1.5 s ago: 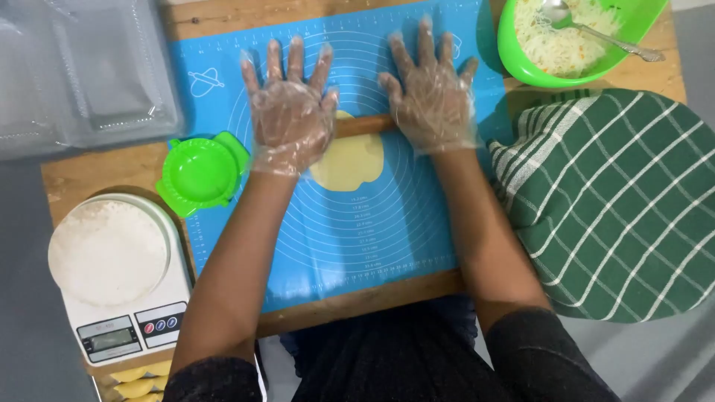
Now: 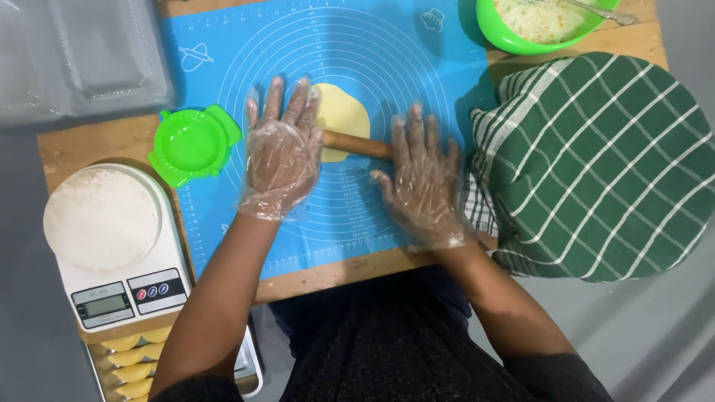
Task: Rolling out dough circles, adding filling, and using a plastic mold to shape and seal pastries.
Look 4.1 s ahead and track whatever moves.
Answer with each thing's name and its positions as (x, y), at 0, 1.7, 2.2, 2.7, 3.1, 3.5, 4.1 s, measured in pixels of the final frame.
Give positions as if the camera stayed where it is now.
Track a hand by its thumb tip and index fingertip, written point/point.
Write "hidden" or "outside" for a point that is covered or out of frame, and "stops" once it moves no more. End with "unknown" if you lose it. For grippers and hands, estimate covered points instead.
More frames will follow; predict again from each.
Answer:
wooden rolling pin: (357, 145) (336, 122) (345, 138) (351, 156) (355, 159) (346, 116) (354, 136)
left hand: (320, 129)/(317, 86) (292, 129)/(279, 88) (288, 169)/(292, 135) (303, 193)/(309, 161) (304, 172)/(304, 148) (315, 126)/(296, 97) (322, 122)/(318, 78)
right hand: (374, 170)/(401, 118) (363, 99)/(373, 55) (373, 135)/(375, 89) (384, 167)/(388, 118) (388, 166)/(392, 124) (378, 74)/(387, 35) (388, 143)/(402, 95)

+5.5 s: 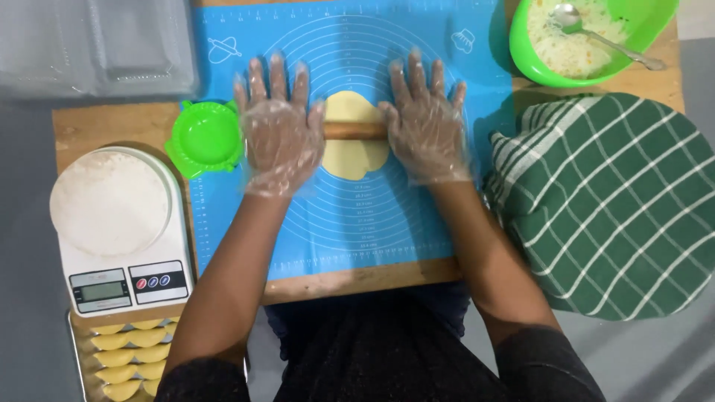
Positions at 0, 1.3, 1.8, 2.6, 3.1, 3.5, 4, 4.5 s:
wooden rolling pin: (355, 131) (352, 145) (351, 117) (343, 121) (352, 145) (356, 105) (352, 83) (366, 104)
left hand: (324, 98)/(301, 57) (328, 155)/(311, 105) (324, 77)/(302, 31) (318, 88)/(306, 45) (323, 153)/(310, 127) (340, 85)/(324, 36) (336, 51)/(316, 2) (354, 105)/(340, 53)
right hand: (383, 102)/(397, 59) (376, 143)/(386, 98) (376, 88)/(395, 39) (370, 101)/(390, 55) (378, 148)/(398, 105) (381, 77)/(403, 32) (366, 33)/outside (383, 76)/(395, 28)

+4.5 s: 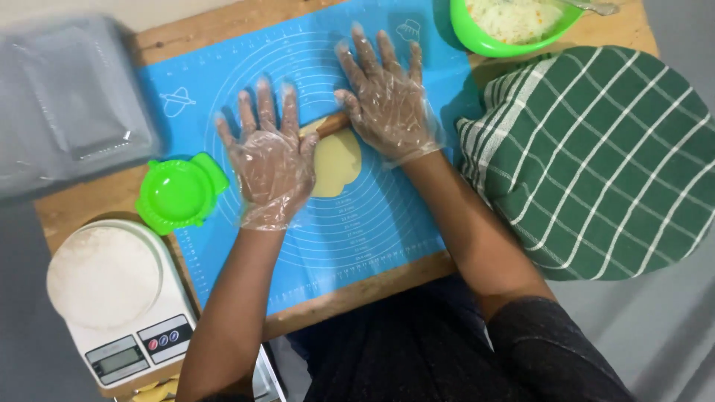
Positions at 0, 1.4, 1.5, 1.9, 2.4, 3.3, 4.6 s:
wooden rolling pin: (328, 125) (331, 129) (334, 139) (345, 159) (325, 122) (358, 168) (348, 179)
left hand: (315, 130)/(290, 83) (316, 138)/(295, 95) (319, 156)/(304, 113) (317, 180)/(305, 153) (293, 110)/(277, 80) (334, 199)/(334, 166) (328, 185)/(330, 149)
right hand: (338, 94)/(339, 44) (347, 104)/(346, 58) (351, 117)/(354, 72) (372, 165)/(374, 119) (334, 81)/(336, 39) (385, 185)/(389, 135) (373, 169)/(385, 122)

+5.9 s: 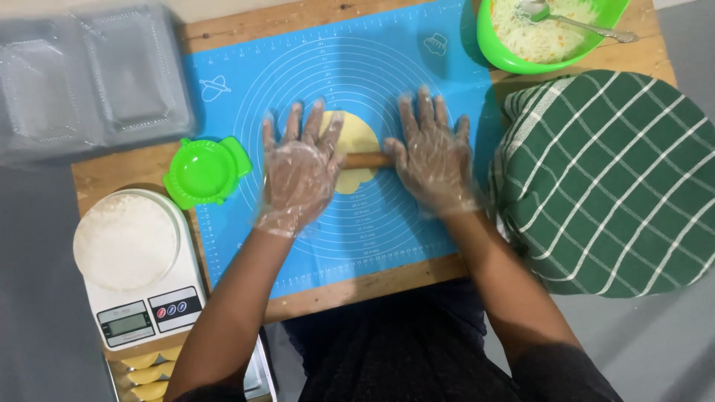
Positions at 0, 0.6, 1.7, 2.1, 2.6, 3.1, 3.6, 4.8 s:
wooden rolling pin: (364, 161) (364, 185) (341, 122) (355, 143) (362, 174) (353, 190) (346, 144) (342, 193)
left hand: (341, 151)/(338, 114) (329, 196)/(321, 169) (317, 92)/(299, 55) (340, 142)/(340, 102) (331, 186)/(337, 156) (320, 198)/(314, 175) (323, 99)/(313, 56) (303, 204)/(302, 173)
right hand: (388, 140)/(403, 101) (397, 191)/(410, 146) (351, 56)/(358, 15) (365, 105)/(372, 59) (379, 185)/(394, 135) (391, 189)/(396, 147) (375, 107)/(393, 68) (371, 210)/(372, 165)

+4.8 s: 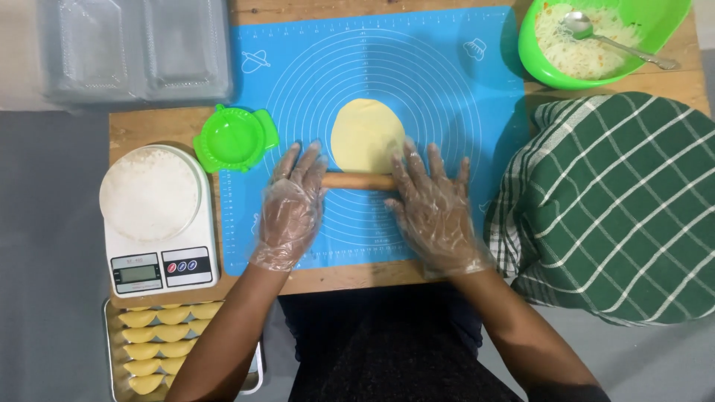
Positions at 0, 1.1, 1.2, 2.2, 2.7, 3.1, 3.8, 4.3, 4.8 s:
wooden rolling pin: (362, 181) (374, 128) (372, 129) (377, 159) (375, 120) (366, 100) (391, 127) (397, 155) (393, 170)
left hand: (323, 186)/(326, 156) (358, 80)/(359, 40) (351, 81)/(352, 44) (332, 166)/(332, 143) (348, 98)/(334, 63) (337, 75)/(327, 39) (372, 146)/(374, 103) (355, 162)/(361, 134) (345, 168)/(359, 147)
right hand: (388, 200)/(395, 157) (408, 98)/(432, 62) (403, 104)/(428, 65) (413, 169)/(428, 132) (401, 75)/(418, 33) (380, 37)/outside (417, 93)/(428, 58) (422, 168)/(452, 126) (417, 210)/(453, 165)

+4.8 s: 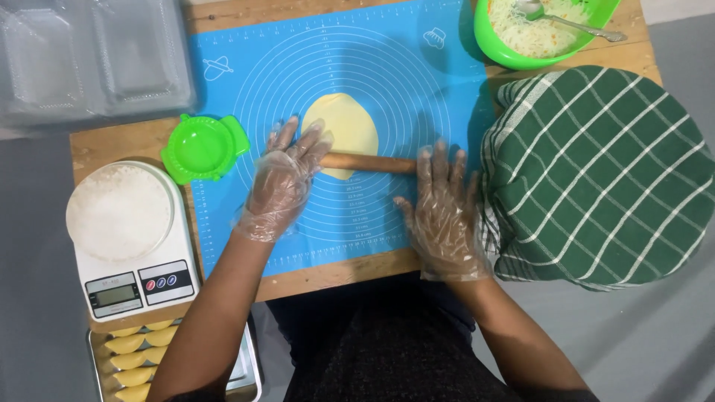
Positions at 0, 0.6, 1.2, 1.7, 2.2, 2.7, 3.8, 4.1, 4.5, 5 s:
wooden rolling pin: (366, 163) (351, 138) (346, 89) (348, 88) (346, 106) (351, 153) (456, 101) stops
flat yellow dough circle: (341, 136) (341, 136) (341, 136) (341, 136) (341, 136) (341, 136) (341, 136) (344, 136) (350, 144) (350, 113)
left hand: (320, 166)/(331, 144) (313, 141)/(314, 118) (310, 50)/(297, 15) (315, 55)/(297, 12) (316, 101)/(306, 63) (309, 168)/(312, 153) (336, 88)/(330, 87) (345, 107)/(345, 90) (349, 108)/(352, 111) (322, 108)/(330, 95)
right hand: (394, 200)/(424, 152) (385, 168)/(404, 126) (376, 50)/(394, 18) (379, 52)/(395, 9) (376, 104)/(384, 66) (387, 177)/(391, 138) (452, 121)/(454, 106) (436, 126)/(439, 107) (371, 161)/(388, 116) (381, 123)/(383, 116)

